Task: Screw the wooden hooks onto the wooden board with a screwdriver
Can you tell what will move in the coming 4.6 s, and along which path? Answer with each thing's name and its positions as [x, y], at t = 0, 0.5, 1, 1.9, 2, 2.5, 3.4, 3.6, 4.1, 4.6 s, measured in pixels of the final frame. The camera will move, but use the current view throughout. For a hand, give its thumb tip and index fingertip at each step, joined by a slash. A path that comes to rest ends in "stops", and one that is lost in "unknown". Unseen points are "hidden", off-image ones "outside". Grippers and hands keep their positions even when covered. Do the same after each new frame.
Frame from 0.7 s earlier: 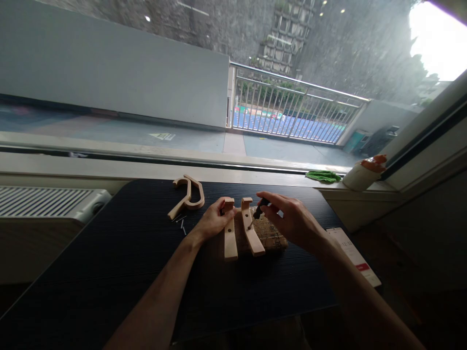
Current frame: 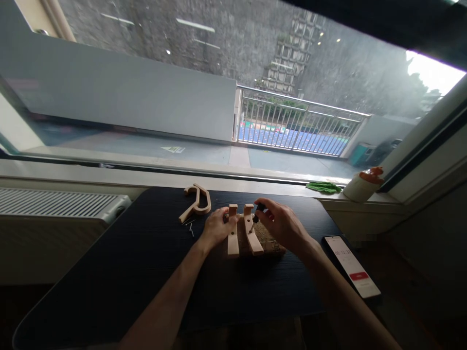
wooden board with two hooks attached: [255, 233] [257, 239] [261, 242] [247, 228] [246, 231] stops
black-handled screwdriver: [257, 216] [271, 226] [291, 258] [280, 250] [280, 251] stops
left hand: [237, 217]/[232, 215] [244, 218]/[234, 221] [243, 235]/[240, 224] [247, 250]/[238, 235] [246, 254]/[237, 238] [245, 256]/[236, 239] stops
right hand: [259, 214]/[254, 205] [277, 227]/[270, 217] [301, 271]/[296, 254] [285, 256]/[282, 246] [286, 257]/[285, 246] [290, 261]/[291, 248] stops

